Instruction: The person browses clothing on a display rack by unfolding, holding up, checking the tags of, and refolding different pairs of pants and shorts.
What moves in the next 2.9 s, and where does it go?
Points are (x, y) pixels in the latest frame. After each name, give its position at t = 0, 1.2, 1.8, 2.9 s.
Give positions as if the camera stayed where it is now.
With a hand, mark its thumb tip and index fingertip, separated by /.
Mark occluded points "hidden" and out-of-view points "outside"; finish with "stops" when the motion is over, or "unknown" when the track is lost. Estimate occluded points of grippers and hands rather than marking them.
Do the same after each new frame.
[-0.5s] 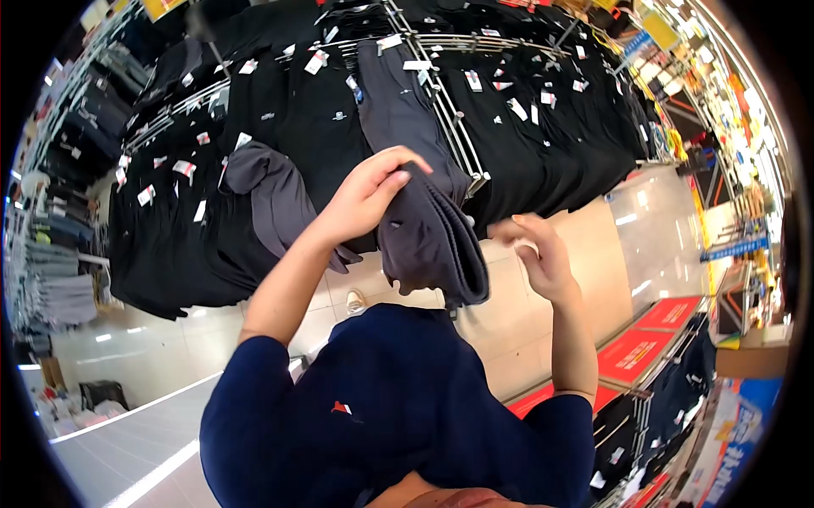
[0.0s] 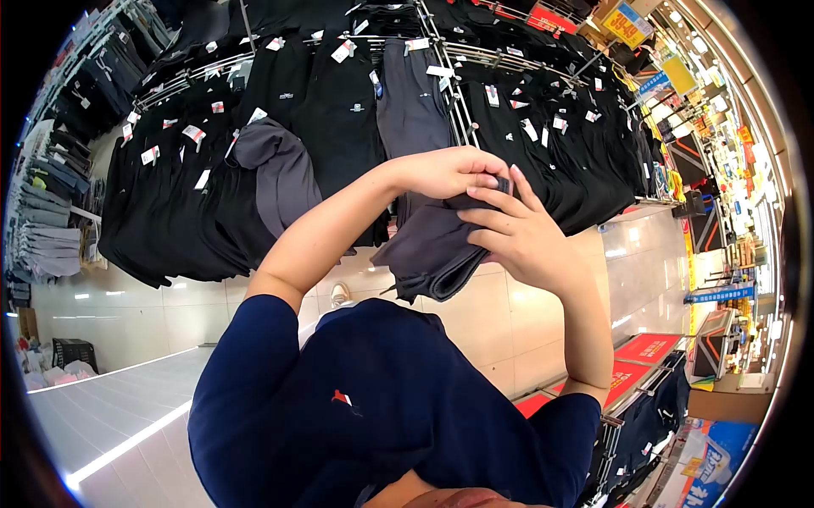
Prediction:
dark gray sweatpants: (439, 244) (532, 211) (571, 184) (428, 64)
left hand: (490, 186)/(505, 192) (424, 228)/(421, 220) (465, 247)/(464, 238) (405, 111)/(401, 110)
right hand: (489, 254)/(483, 239) (625, 189)/(626, 172) (652, 126)/(648, 111) outside

